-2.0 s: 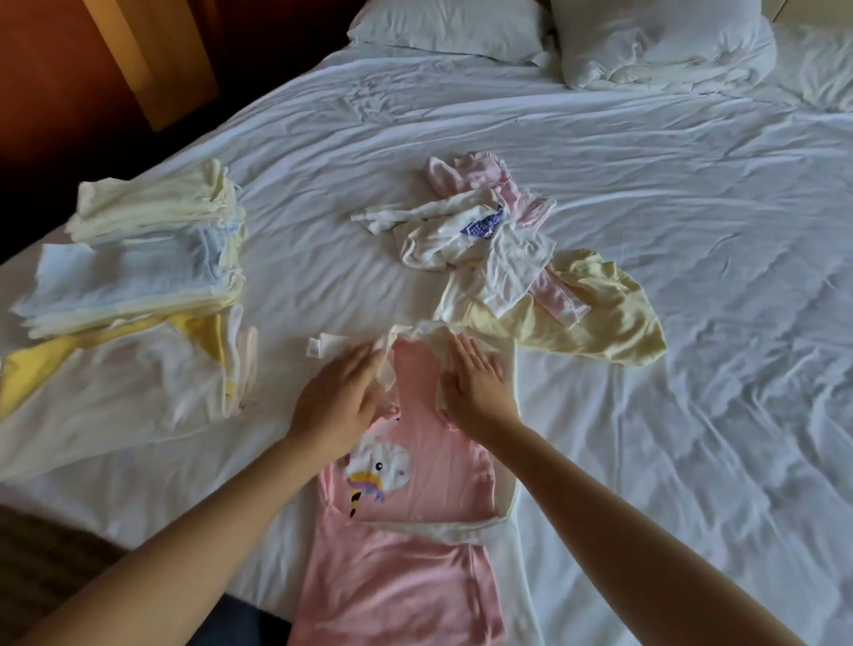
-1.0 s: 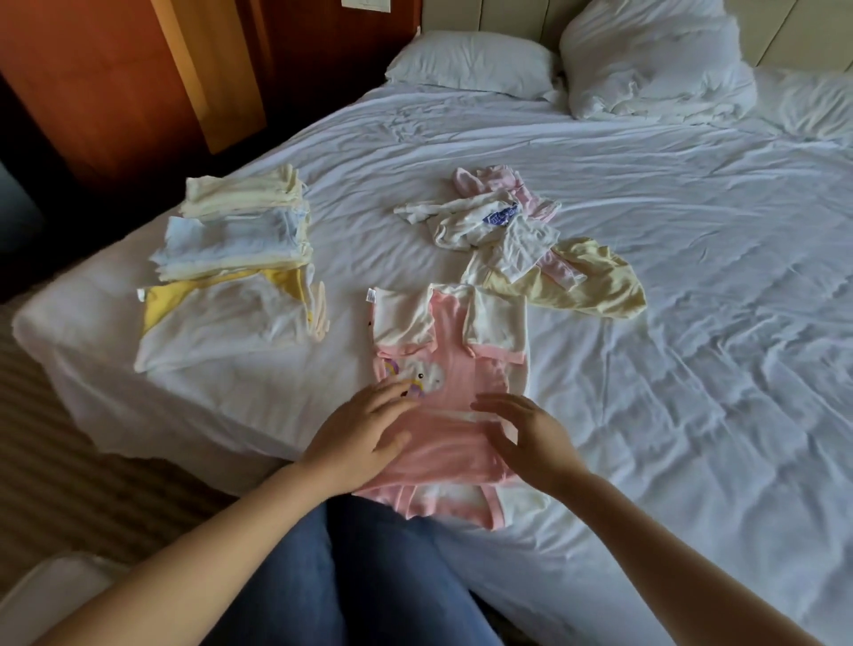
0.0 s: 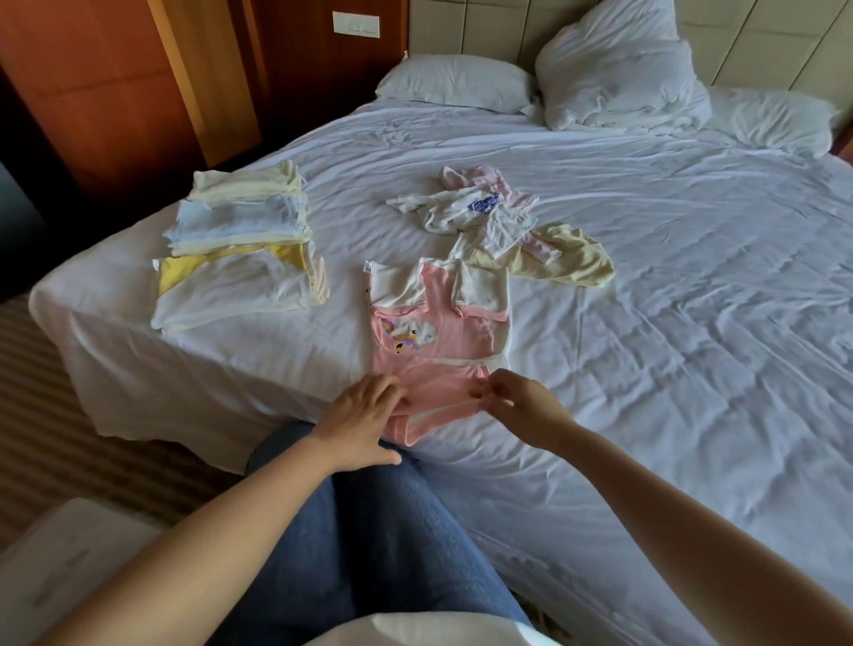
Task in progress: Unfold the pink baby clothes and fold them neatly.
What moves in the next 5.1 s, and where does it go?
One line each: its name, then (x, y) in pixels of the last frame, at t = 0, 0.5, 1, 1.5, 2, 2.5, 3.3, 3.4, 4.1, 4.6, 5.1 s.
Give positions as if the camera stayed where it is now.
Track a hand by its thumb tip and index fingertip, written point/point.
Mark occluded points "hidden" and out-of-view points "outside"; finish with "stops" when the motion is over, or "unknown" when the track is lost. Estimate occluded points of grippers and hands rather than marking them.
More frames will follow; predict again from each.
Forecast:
pink and white baby romper: (439, 346) (439, 349) (439, 346) (439, 342) (442, 349) (444, 317) (440, 330) (442, 328) (437, 331) (436, 327) (437, 317)
left hand: (397, 465)/(401, 404) (390, 449)/(391, 415) (396, 469)/(391, 412) (398, 386)/(398, 381) (405, 358)/(376, 375) (396, 252)/(383, 270) (406, 259)/(402, 254) (421, 273)/(424, 266) (422, 321)/(410, 293) (389, 311)/(377, 295) (389, 296)/(395, 270)
right hand: (479, 400)/(482, 399) (481, 452)/(483, 432) (480, 376)/(493, 380) (473, 431)/(475, 397) (500, 392)/(511, 395) (497, 265)/(489, 263) (481, 270)/(475, 259) (467, 274)/(461, 262) (454, 302)/(463, 279) (490, 298)/(496, 279) (480, 292)/(476, 270)

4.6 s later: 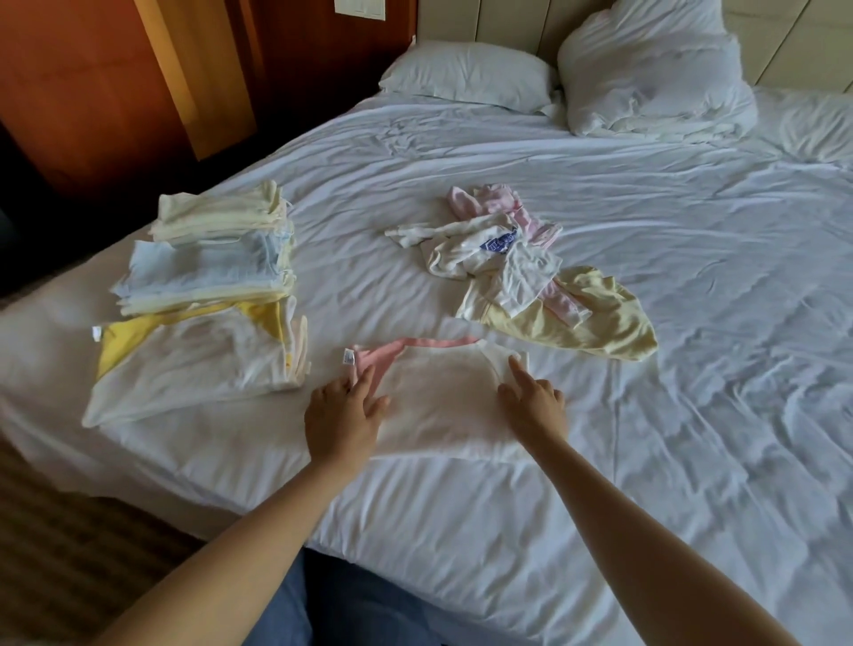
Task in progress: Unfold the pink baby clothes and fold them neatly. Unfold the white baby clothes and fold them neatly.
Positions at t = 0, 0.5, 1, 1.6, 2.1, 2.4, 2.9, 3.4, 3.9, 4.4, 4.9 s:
pink and white baby romper: (440, 400) (440, 394) (253, 325) (210, 351) (211, 348) (214, 348) (204, 347) stops
white baby romper with red and blue print: (493, 258) (493, 258) (493, 258) (493, 258) (493, 258) (493, 258) (493, 258) (493, 258) (491, 254) (491, 267) (489, 396)
left hand: (382, 397)/(368, 371) (381, 387)/(391, 349) (153, 324)/(153, 276) (125, 361)/(118, 330) (197, 348)/(190, 328) (188, 345)/(189, 320) (311, 339)/(306, 303) (484, 323)/(483, 295) (472, 320)/(486, 303) (487, 308)/(490, 261) (494, 465)/(473, 479)
right hand: (507, 384)/(515, 354) (496, 384)/(491, 350) (316, 313)/(320, 273) (268, 327)/(266, 305) (206, 341)/(224, 312) (219, 342)/(227, 310) (362, 347)/(356, 313) (524, 327)/(518, 298) (498, 292)/(507, 268) (519, 265)/(517, 302) (526, 446)/(532, 468)

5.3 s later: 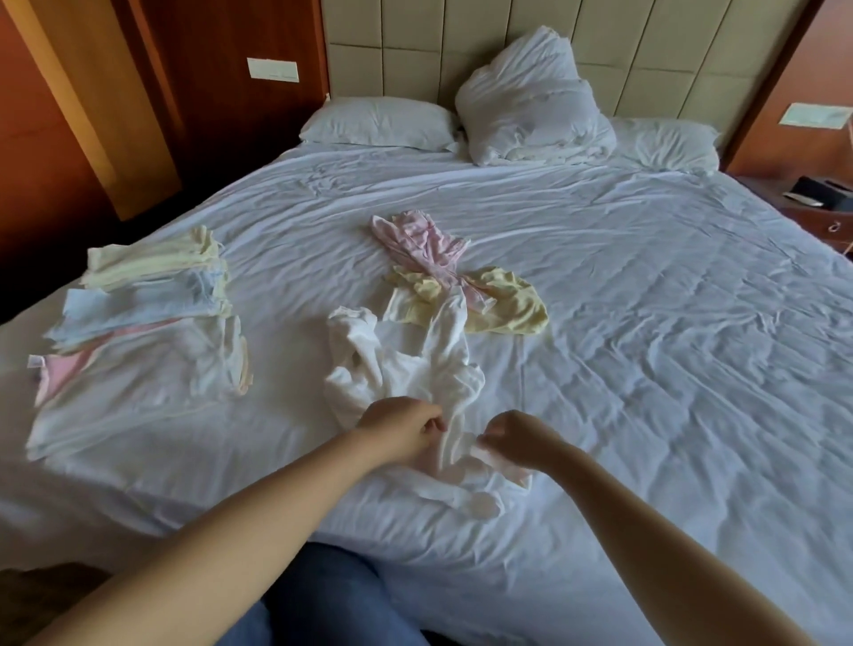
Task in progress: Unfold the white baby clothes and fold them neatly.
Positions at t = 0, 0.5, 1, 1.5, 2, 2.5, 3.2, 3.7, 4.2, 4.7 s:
white baby romper with red and blue print: (420, 386) (438, 427) (444, 414) (438, 319) (420, 219) (427, 275) (390, 88) (391, 353) (390, 380) (390, 379)
left hand: (439, 428)/(445, 427) (476, 393)/(495, 372) (457, 369)/(451, 365) (418, 218)/(405, 236) outside outside/(276, 29) (255, 30)/(257, 11) (316, 440)/(314, 428) (371, 487)/(353, 441) (454, 429)/(436, 450)
right hand: (476, 437)/(491, 456) (508, 435)/(508, 434) (524, 414)/(528, 427) (534, 266)/(528, 280) outside/(635, 25) outside (510, 12)/(511, 22) (475, 416)/(477, 410) (466, 470)/(459, 464) (483, 439)/(474, 426)

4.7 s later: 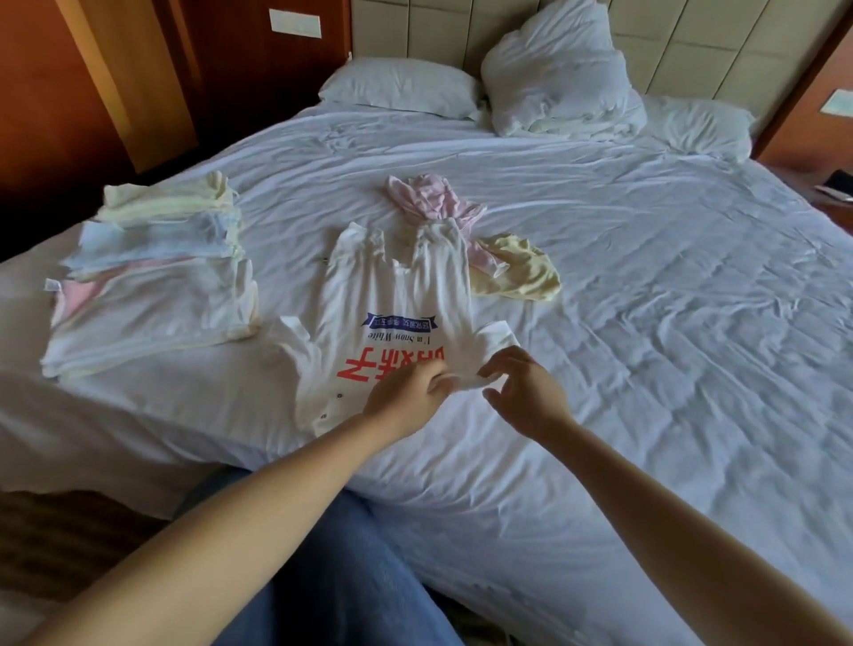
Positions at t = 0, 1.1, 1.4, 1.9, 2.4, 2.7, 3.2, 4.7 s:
white baby romper with red and blue print: (397, 326) (407, 324) (404, 324) (409, 323) (398, 321) (395, 324) (394, 325) (377, 320)
left hand: (458, 376)/(439, 394) (491, 389)/(478, 399) (488, 387)/(487, 358) (512, 424)/(492, 361) (382, 309)/(410, 334) (379, 363)/(373, 338) (379, 386)/(375, 353) (306, 412)/(310, 401)
right hand: (486, 390)/(478, 377) (563, 386)/(556, 386) (571, 375)/(557, 354) (562, 351)/(558, 346) (407, 313)/(407, 329) (437, 363)/(426, 351) (419, 395)/(427, 358) (289, 346)/(295, 331)

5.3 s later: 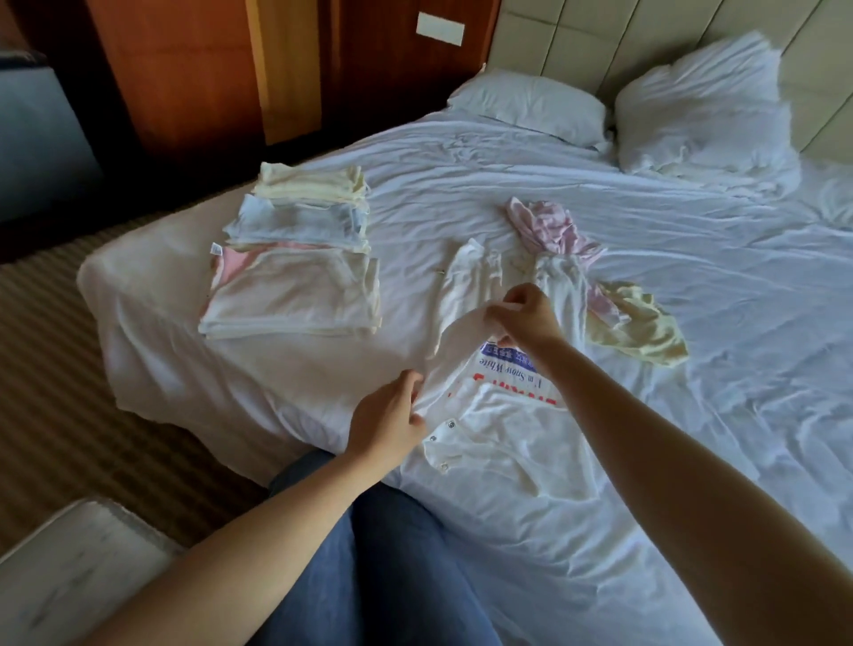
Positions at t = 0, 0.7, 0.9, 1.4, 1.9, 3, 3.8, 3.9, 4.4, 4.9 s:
white baby romper with red and blue print: (509, 362) (525, 367) (523, 364) (520, 364) (519, 363) (522, 366) (520, 380) (519, 390) (511, 400) (504, 390)
left hand: (415, 413)/(418, 380) (452, 409)/(443, 408) (494, 442)/(488, 392) (481, 444)/(484, 394) (485, 443)/(485, 395) (475, 474)/(476, 404) (450, 421)/(437, 428) (454, 433)/(437, 444) (465, 391)/(452, 399) (462, 279)/(458, 268)
right hand: (494, 313)/(503, 306) (554, 401)/(541, 388) (527, 424)/(521, 406) (530, 428)/(533, 420) (536, 425)/(531, 421) (518, 480)/(521, 416) (560, 467)/(551, 458) (558, 484)/(548, 475) (536, 411)/(524, 413) (498, 281)/(491, 277)

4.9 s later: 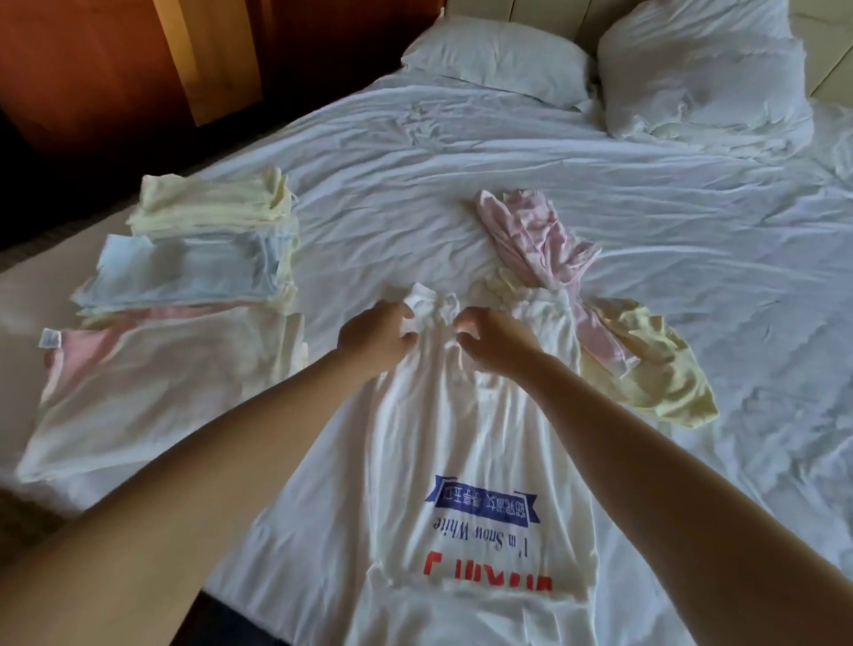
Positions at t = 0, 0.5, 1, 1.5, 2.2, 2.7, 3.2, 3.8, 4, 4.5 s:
white baby romper with red and blue print: (480, 486) (479, 487) (485, 493) (474, 546) (477, 519) (480, 508) (476, 505) (501, 509) (499, 533) (478, 552)
left hand: (415, 331)/(410, 313) (404, 300)/(394, 299) (405, 309)/(393, 303) (374, 467)/(383, 459) (422, 469)/(399, 385) (497, 359)/(484, 350) (515, 356)/(511, 344) (549, 344)/(542, 318) (538, 410)/(539, 390) (493, 473)/(518, 478)
right hand: (463, 332)/(454, 323) (443, 309)/(440, 283) (464, 316)/(457, 296) (453, 490)/(440, 477) (439, 431)/(446, 381) (531, 349)/(516, 327) (540, 317)/(536, 285) (589, 341)/(580, 323) (591, 410)/(578, 404) (546, 507)/(545, 500)

